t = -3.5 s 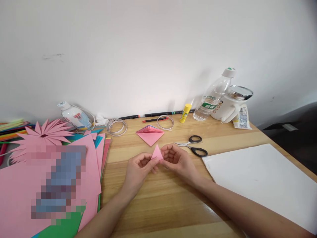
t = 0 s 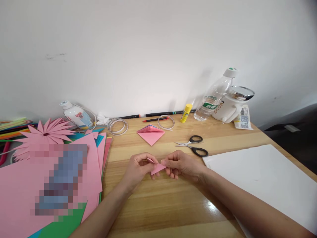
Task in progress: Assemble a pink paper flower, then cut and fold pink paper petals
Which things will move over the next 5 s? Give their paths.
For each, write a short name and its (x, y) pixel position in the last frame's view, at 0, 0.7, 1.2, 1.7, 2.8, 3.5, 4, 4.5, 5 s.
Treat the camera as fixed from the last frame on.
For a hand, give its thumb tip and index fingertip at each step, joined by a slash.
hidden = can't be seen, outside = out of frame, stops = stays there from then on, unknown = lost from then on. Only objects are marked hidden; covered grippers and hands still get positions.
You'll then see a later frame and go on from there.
small folded pink paper petal: (158, 168) (156, 159) (151, 162) (152, 162) (155, 158) (160, 158) stops
left hand: (159, 166)/(158, 166) (160, 164)/(157, 151) (159, 163)/(155, 155) (158, 162)/(153, 154) (160, 161)/(157, 152) (158, 156)/(161, 161) (158, 157)/(159, 162) (161, 161)/(159, 165) (163, 162)/(162, 169)
right hand: (162, 163)/(167, 171) (159, 160)/(165, 168) (157, 164)/(161, 173) (157, 165)/(160, 172) (157, 164)/(155, 155) (160, 159)/(162, 163) (159, 158)/(162, 162) stops

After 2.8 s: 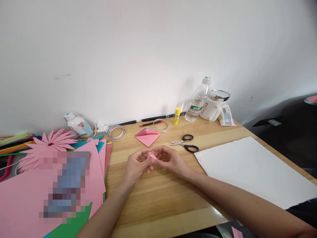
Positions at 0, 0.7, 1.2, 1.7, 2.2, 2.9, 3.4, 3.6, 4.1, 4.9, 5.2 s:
small folded pink paper petal: (152, 157) (156, 156) (155, 156) (155, 157) (156, 155) (157, 156) (156, 159) (157, 161) (158, 154) (158, 155) (158, 153)
left hand: (156, 158)/(153, 152) (154, 154)/(157, 159) (154, 155)/(156, 160) (157, 158)/(156, 162) stops
right hand: (153, 161)/(152, 154) (155, 156)/(158, 161) (155, 155)/(158, 159) (155, 155)/(159, 160) (156, 154)/(160, 158) (157, 153)/(160, 157) (157, 157)/(160, 160) (157, 159)/(159, 161) (159, 154)/(162, 156) (158, 155)/(161, 156) (159, 152)/(161, 155)

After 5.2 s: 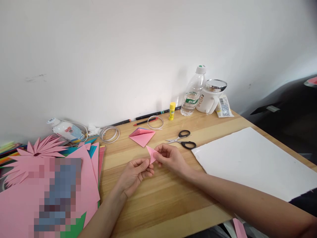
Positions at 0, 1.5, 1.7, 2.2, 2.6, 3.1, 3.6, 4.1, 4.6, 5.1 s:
small folded pink paper petal: (152, 155) (152, 154) (151, 156) (150, 161) (150, 160) (150, 160) (153, 157) (153, 155) (152, 158) (149, 160)
left hand: (153, 163)/(153, 167) (153, 162)/(153, 166) (153, 163)/(153, 166) (151, 161)/(153, 163) (151, 160)/(152, 163) (151, 160)/(150, 162) (152, 162)/(151, 160) (150, 163)/(149, 157) (149, 164)/(148, 159) (148, 162)/(148, 162)
right hand: (153, 155)/(156, 156) (149, 163)/(151, 162) (151, 156)/(153, 157) (151, 161)/(151, 162) (151, 159)/(149, 160) (150, 164)/(151, 163) (151, 161)/(151, 158) (151, 157)/(152, 154) (151, 162)/(151, 158) (150, 162)/(151, 162)

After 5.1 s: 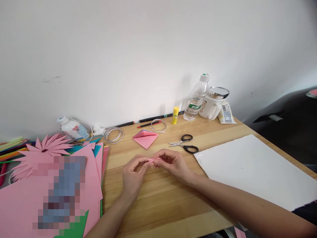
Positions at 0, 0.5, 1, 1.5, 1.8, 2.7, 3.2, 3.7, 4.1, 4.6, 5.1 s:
small folded pink paper petal: (153, 161) (153, 160) (155, 160) (158, 161) (159, 160) (154, 160) (155, 163) (156, 166) (155, 161) stops
left hand: (152, 163)/(151, 163) (152, 162)/(151, 160) (152, 162)/(151, 161) (156, 166)/(155, 155) (155, 165)/(157, 156) (155, 162)/(156, 162) (158, 166)/(154, 160) (158, 164)/(153, 153) (155, 160)/(153, 153) (155, 163)/(152, 151) (153, 162)/(148, 149)
right hand: (155, 162)/(155, 163) (155, 161)/(155, 163) (155, 161)/(155, 164) (155, 164)/(156, 163) (155, 164)/(155, 160) (156, 161)/(157, 162) (153, 165)/(156, 166) (155, 160)/(159, 166) (156, 156)/(162, 164) (157, 153)/(163, 164) (157, 151)/(164, 162)

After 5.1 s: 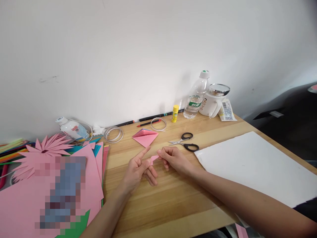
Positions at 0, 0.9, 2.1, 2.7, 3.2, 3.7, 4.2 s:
small folded pink paper petal: (154, 159) (168, 125) stops
creased pink paper square: (146, 139) (146, 139) (145, 140) (143, 140) (148, 151) (148, 151) (146, 153)
left hand: (153, 161)/(148, 148) (147, 155)/(150, 155) (143, 153)/(144, 153) (130, 147)/(142, 145) (151, 162)/(147, 146) (146, 155)/(148, 145) (144, 154)/(145, 147)
right hand: (157, 150)/(164, 161) (165, 140)/(163, 139) (161, 154)/(148, 148) (158, 151)/(151, 150) (157, 156)/(153, 154) (156, 153)/(153, 146) (159, 153)/(153, 144)

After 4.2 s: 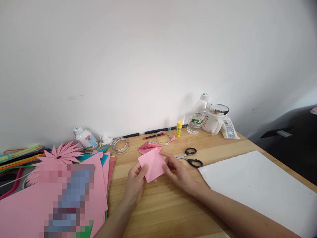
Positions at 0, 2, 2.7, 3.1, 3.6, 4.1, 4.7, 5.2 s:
creased pink paper square: (152, 165) (154, 176) (152, 174) (154, 173) (155, 168) (159, 173) (161, 175) (162, 174)
left hand: (151, 165)/(151, 158) (158, 173)/(156, 174) (150, 163)/(154, 163) (151, 165)/(153, 157) (159, 178)/(159, 160) (161, 177)/(159, 166) (161, 174)/(160, 175) (158, 170)/(161, 171)
right hand: (165, 166)/(160, 156) (168, 198)/(166, 197) (165, 180)/(162, 181) (166, 177)/(166, 177) (167, 171)/(169, 174) (166, 173)/(169, 175) (166, 174)/(165, 174) (166, 173)/(167, 174)

